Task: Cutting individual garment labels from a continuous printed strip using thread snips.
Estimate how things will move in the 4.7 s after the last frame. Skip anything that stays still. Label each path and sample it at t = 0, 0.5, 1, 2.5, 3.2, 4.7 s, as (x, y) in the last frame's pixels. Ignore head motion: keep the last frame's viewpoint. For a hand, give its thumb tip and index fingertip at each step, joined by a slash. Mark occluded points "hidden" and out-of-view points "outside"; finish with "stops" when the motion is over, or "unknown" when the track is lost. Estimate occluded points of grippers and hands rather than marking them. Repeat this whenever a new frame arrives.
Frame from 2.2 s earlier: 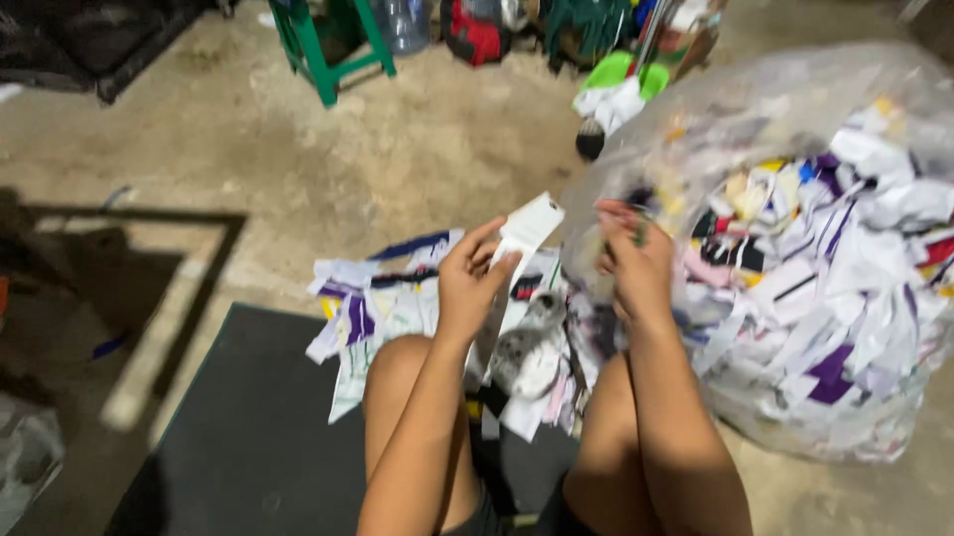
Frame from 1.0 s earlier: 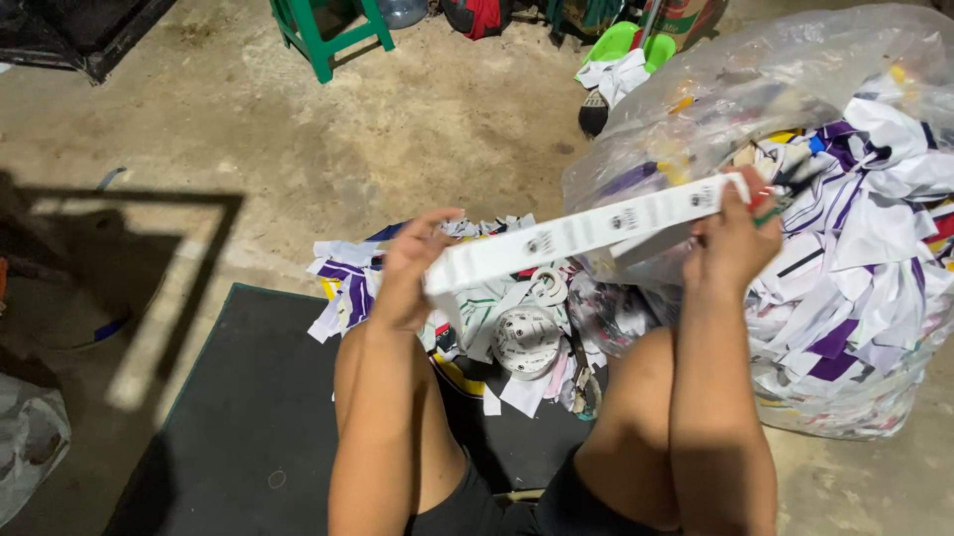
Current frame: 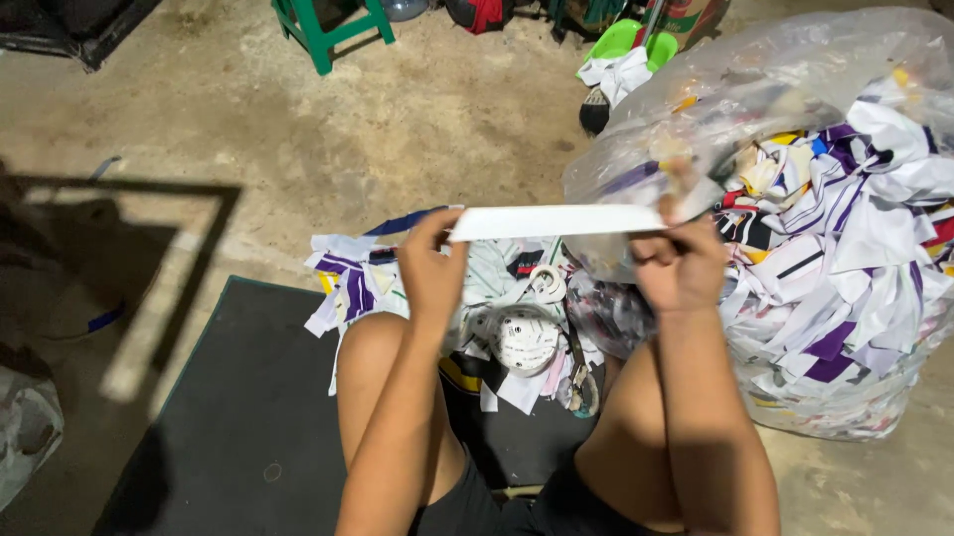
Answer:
white printed label strip: (555, 222) (542, 218) (517, 237) (587, 248) (558, 270) (575, 276)
red and green thread snips: (678, 194) (751, 195) (763, 202) (869, 226) (607, 232) (631, 210)
left hand: (465, 230)/(466, 212) (427, 217)/(425, 204) (338, 217)/(402, 189) (442, 257)/(449, 210) (561, 287)/(559, 277) (562, 313)/(574, 252)
right hand: (660, 220)/(676, 156) (702, 229)/(712, 179) (712, 228)/(733, 191) (798, 241)/(832, 210) (580, 253)/(590, 242) (594, 228)/(604, 226)

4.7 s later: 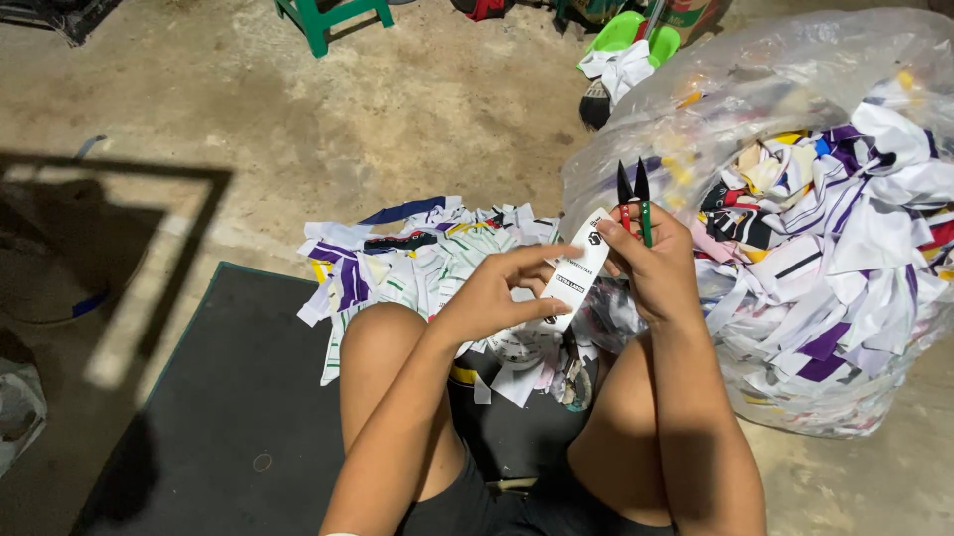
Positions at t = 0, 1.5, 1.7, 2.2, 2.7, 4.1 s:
white printed label strip: (577, 271) (546, 279) stops
red and green thread snips: (635, 205) (584, 278) stops
right hand: (598, 222)/(607, 221) (577, 266)/(599, 282) (575, 269)/(594, 283) (574, 267)/(594, 285) stops

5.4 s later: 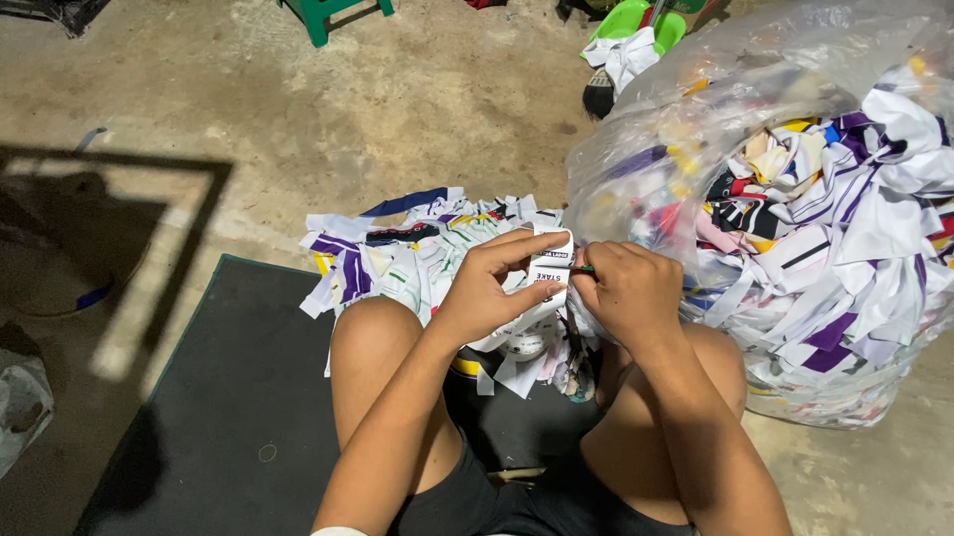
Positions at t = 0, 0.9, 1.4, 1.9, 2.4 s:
white printed label strip: (550, 271) (551, 274) (552, 275) (534, 258) (562, 271)
red and green thread snips: (578, 270) (579, 271) (578, 272) (615, 266) (628, 237)
left hand: (561, 285)/(567, 231) (563, 288)/(571, 236) (567, 287)/(576, 238) (551, 277)/(544, 210) (575, 294)/(580, 227)
right hand: (576, 253)/(598, 275) (572, 260)/(596, 278) (570, 264)/(593, 277) (590, 241)/(610, 268) (578, 249)/(578, 245)

